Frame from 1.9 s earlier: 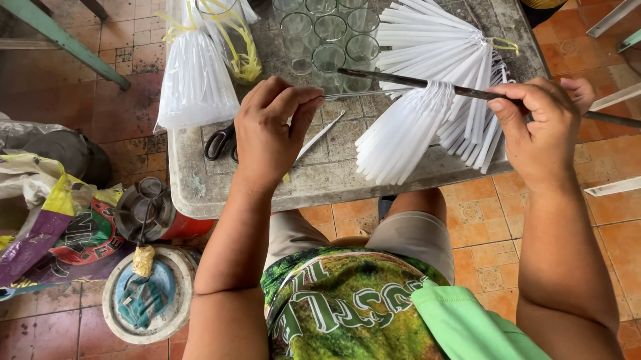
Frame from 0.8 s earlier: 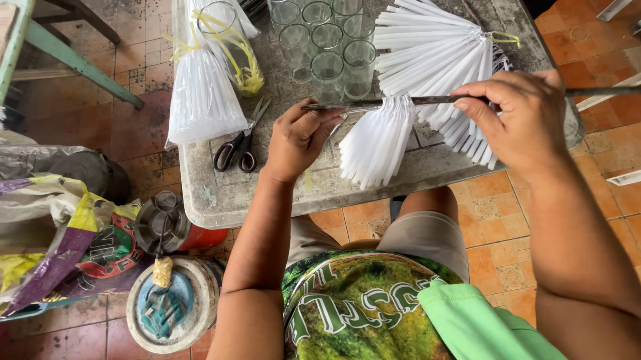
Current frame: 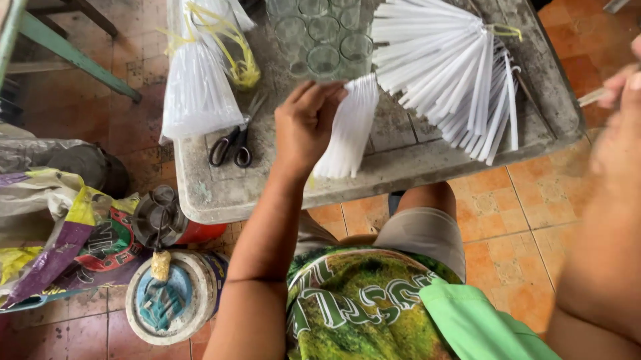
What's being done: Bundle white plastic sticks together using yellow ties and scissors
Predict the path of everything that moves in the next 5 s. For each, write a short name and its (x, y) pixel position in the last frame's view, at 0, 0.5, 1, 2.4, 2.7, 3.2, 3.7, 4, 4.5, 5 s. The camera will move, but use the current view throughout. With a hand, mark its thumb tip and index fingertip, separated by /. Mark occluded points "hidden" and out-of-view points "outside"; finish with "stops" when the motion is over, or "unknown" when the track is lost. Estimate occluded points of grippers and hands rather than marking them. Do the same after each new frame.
bundle of white sticks: (350, 128) (344, 88) (328, 95) (282, 142) (292, 141) (295, 141) (293, 142) (293, 142) (290, 145) (286, 149)
long dark rod: (441, 66) (431, 45) (375, 86) (375, 86) (375, 86) (375, 86) (375, 86) (375, 86) (375, 86) hidden
thin metal threading needle: (361, 80) (366, 15) (361, 26) (297, 84) (318, 85) (320, 84) (316, 84) (313, 86) (308, 90) (302, 97)
yellow plastic tie: (311, 181) (305, 147) (284, 155) (250, 198) (259, 199) (269, 198) (270, 198) (270, 198) (265, 199) (264, 205)
single white stick: (299, 148) (299, 148) (299, 148) (364, 105) (395, 93) (405, 103) (398, 107) (387, 110) (366, 128) (346, 122)
left hand: (341, 91)/(344, 85) (313, 55)/(312, 32) (301, 57)/(304, 25) (251, 125)/(252, 113) (272, 117)/(273, 107) (276, 121)/(277, 112) (273, 121)/(275, 112) (274, 119)/(273, 112) (271, 121)/(271, 113) (269, 124)/(269, 118)
right hand: (638, 75)/(640, 46) (441, 109)/(445, 84) (402, 44)/(402, 27) (384, 136)/(387, 102) (423, 125)/(416, 98) (428, 128)/(417, 102) (424, 135)/(413, 108) (417, 138)/(405, 114) (396, 147)/(380, 126) (383, 129)/(358, 108)

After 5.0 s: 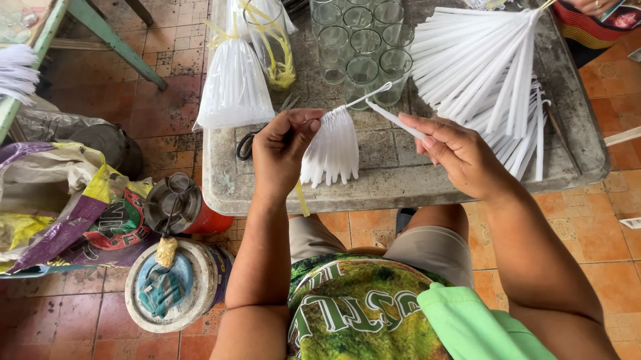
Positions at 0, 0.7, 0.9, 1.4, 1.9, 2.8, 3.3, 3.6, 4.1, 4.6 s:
bundle of white sticks: (330, 146) (360, 146) (387, 151) (370, 125) (374, 145) (376, 141) (389, 136) (389, 142) (386, 146) (385, 149)
thin metal threading needle: (366, 96) (403, 104) (439, 114) (392, 82) (458, 140) (304, 139) (318, 134) stops
yellow plastic tie: (301, 198) (307, 184) (328, 169) (351, 96) (377, 86) (431, 107) (383, 78) (400, 72) (401, 74) (399, 82)
left hand: (318, 120)/(319, 114) (354, 92)/(361, 80) (381, 75)/(391, 64) (468, 136)/(483, 118) (550, 196)/(572, 210) (321, 159)/(332, 160) (364, 64)/(372, 58) (410, 60)/(412, 57) (412, 55)/(416, 43) (411, 60)/(414, 40)
right hand: (427, 139)/(406, 116) (382, 122)/(376, 84) (362, 114)/(357, 101) (390, 89)/(382, 89) (372, 97)/(369, 71) (377, 90)/(370, 78) (451, 59)/(409, 49) (400, 56)/(382, 54) (406, 82)/(406, 72) (406, 86)/(405, 77)

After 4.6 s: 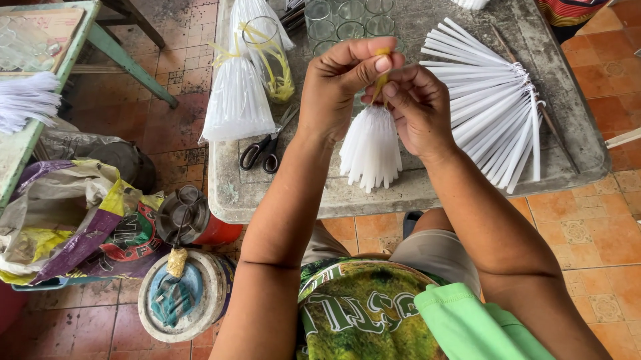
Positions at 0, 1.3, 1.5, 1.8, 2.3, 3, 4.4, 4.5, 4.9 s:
bundle of white sticks: (372, 147) (373, 156) (372, 156) (378, 153) (376, 158) (376, 157) (374, 161) stops
yellow plastic tie: (381, 84) (422, 67) (424, 73) (439, 67) (420, 94) (403, 92) (399, 99) (402, 100) (402, 94)
left hand: (389, 63)/(392, 45) (413, 76)/(413, 75) (419, 79)/(422, 77) (426, 72)/(427, 71) (419, 99)/(418, 96) (402, 98)/(396, 91) (394, 106)/(395, 101) (398, 107)/(400, 104) (397, 105)/(396, 99)
right hand: (388, 87)/(387, 80) (420, 67)/(429, 61) (423, 65)/(434, 63) (446, 57)/(454, 45) (411, 101)/(412, 91) (408, 94)/(407, 93) (411, 90)/(411, 94) (413, 89)/(415, 94) (384, 120)/(392, 114)

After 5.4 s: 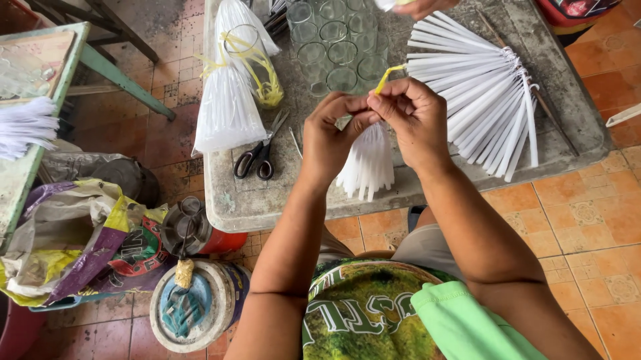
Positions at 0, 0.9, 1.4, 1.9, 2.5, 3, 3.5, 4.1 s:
bundle of white sticks: (367, 161) (378, 164) (416, 58) outside (412, 38) stops
yellow plastic tie: (385, 80) (387, 120) hidden hidden (410, 83) stops
left hand: (381, 117)/(373, 104) (400, 143)/(394, 137) unknown
right hand: (373, 96)/(380, 96) (401, 116)/(399, 113) (479, 135)/(486, 126) (473, 140)/(481, 131) (457, 142)/(458, 139) (444, 143)/(445, 140) (447, 141)/(448, 140) (349, 180)/(350, 174)

